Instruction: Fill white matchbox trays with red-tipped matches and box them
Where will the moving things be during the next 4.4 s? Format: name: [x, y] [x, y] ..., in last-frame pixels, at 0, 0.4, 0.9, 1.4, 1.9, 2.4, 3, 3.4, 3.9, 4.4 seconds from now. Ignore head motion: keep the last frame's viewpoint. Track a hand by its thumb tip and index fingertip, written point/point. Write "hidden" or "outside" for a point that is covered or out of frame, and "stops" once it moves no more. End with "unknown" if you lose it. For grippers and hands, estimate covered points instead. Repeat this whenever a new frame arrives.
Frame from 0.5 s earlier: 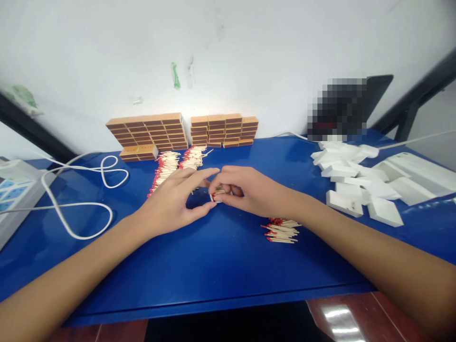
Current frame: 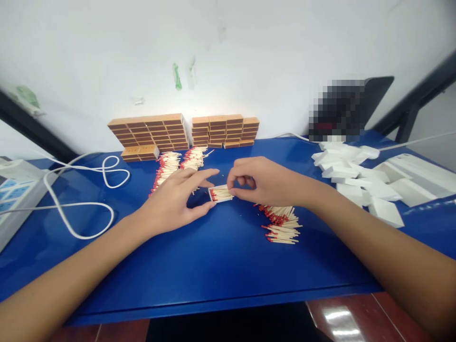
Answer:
red-tipped match: hidden hidden hidden hidden [262, 202] [252, 190] [223, 190] [221, 190] hidden hidden
left hand: [212, 201]/[220, 172] [211, 202]/[220, 174] [211, 201]/[220, 174] [214, 201]/[219, 198] [212, 201]/[218, 186] [211, 201]/[220, 178] stops
right hand: [235, 191]/[232, 193] [231, 197]/[235, 199] [228, 192]/[233, 194] [245, 190]/[248, 193] [268, 199]/[270, 201] [261, 190]/[267, 195] [231, 190]/[231, 193] [226, 189]/[228, 192] [267, 198]/[267, 194] [265, 200]/[274, 204]

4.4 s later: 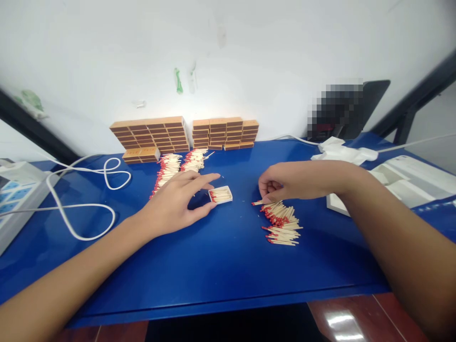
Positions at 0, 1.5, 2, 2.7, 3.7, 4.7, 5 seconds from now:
small bunch of red-tipped matches: [260, 202] [256, 197] [253, 199] [223, 196] hidden hidden hidden
red-tipped match: hidden hidden hidden hidden [259, 200] [246, 182] [240, 178]
right hand: [265, 201]/[274, 206] [258, 198]/[265, 199] [254, 201]/[267, 204] [228, 198]/[232, 201] [262, 203]/[272, 204] [244, 184]/[251, 187] [238, 179]/[243, 182]

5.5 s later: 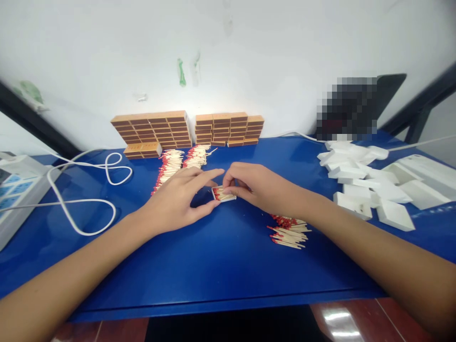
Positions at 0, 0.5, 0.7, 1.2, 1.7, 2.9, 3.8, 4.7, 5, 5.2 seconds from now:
orange matchbox sleeve: [256, 119] [256, 119] [256, 119] [256, 119] [256, 119] [256, 119] [256, 119] [256, 119] [253, 116] [267, 107]
small bunch of red-tipped matches: [255, 190] [255, 190] [255, 190] [256, 190] [249, 186] [226, 190] [224, 192] hidden hidden hidden
left hand: [216, 200]/[226, 172] [216, 200]/[225, 172] [216, 200]/[226, 172] [215, 200]/[225, 173] [215, 200]/[225, 172] [216, 201]/[227, 173] [216, 200]/[223, 183] [216, 204]/[216, 183] [216, 204]/[214, 192] [213, 194]/[210, 183]
right hand: [225, 189]/[227, 193] [237, 180]/[239, 184] [253, 186]/[262, 187] [267, 193]/[272, 196] [256, 190]/[265, 194] [232, 186]/[233, 189] [233, 191]/[234, 194] [259, 113]/[266, 122] [255, 117]/[264, 120] [270, 110]/[274, 117]

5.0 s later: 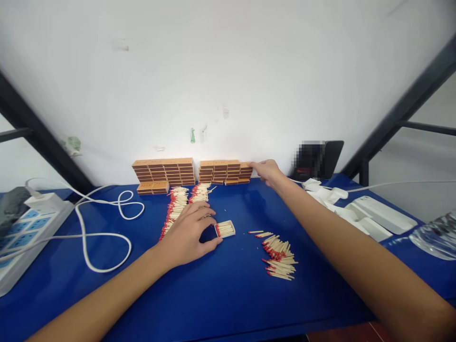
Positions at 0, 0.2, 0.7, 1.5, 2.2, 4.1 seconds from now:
white matchbox tray: [225, 229] [222, 222] [214, 203] [218, 209] [216, 215] hidden
orange matchbox sleeve: [247, 165] [256, 161] [232, 198] [227, 204] [219, 212] hidden
left hand: [220, 239]/[217, 228] [218, 229]/[215, 220] [210, 212]/[204, 203] [215, 217]/[212, 206] [219, 225]/[212, 211] unknown
right hand: [248, 164]/[255, 167] [258, 161]/[262, 166] [231, 193]/[239, 201] [230, 197]/[237, 205] [222, 214]/[214, 199] [240, 190]/[240, 195]

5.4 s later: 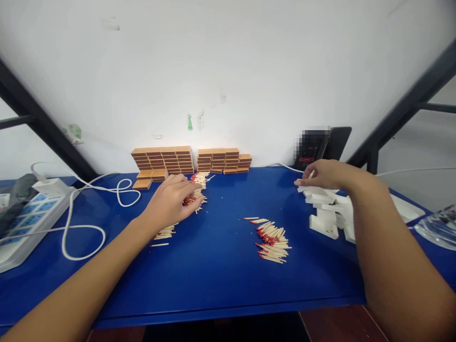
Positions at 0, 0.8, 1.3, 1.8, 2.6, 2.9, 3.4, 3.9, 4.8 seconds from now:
white matchbox tray: [305, 187] [291, 189] [262, 183] [227, 215] stops
red-tipped match: [252, 219] [252, 219] [252, 219] [252, 219] [246, 215] [246, 207] [229, 215] hidden hidden
small bunch of red-tipped matches: [259, 221] [259, 221] [259, 221] [259, 221] [250, 216] [249, 213] [247, 213] [246, 213] [243, 213]
left hand: [202, 197]/[202, 190] [202, 198]/[203, 193] [207, 203]/[208, 193] [222, 226]/[219, 212] [223, 224]/[222, 214] stops
right hand: [296, 183]/[306, 184] [299, 194]/[302, 190] [269, 192]/[268, 185] [247, 220]/[243, 211] [253, 217]/[258, 219] [249, 212]/[254, 213] [236, 219]/[237, 221] [256, 215]/[258, 215] [244, 213]/[249, 215]

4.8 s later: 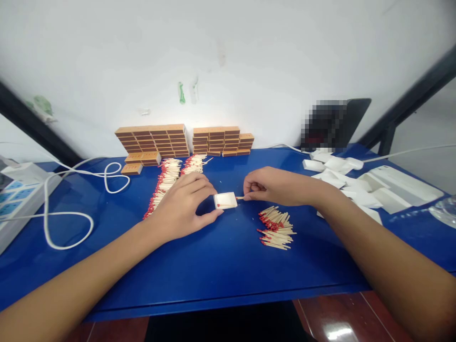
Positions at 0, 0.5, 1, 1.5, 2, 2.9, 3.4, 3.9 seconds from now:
small bunch of red-tipped matches: [242, 198] [243, 200] [241, 197] [241, 189] [226, 199] [227, 200] hidden hidden
right hand: [244, 198]/[249, 200] [246, 204]/[249, 201] [244, 197]/[249, 198] [244, 189]/[248, 192] [229, 197]/[232, 200] [231, 196]/[231, 202] [271, 216]/[271, 211] [265, 208]/[271, 209]

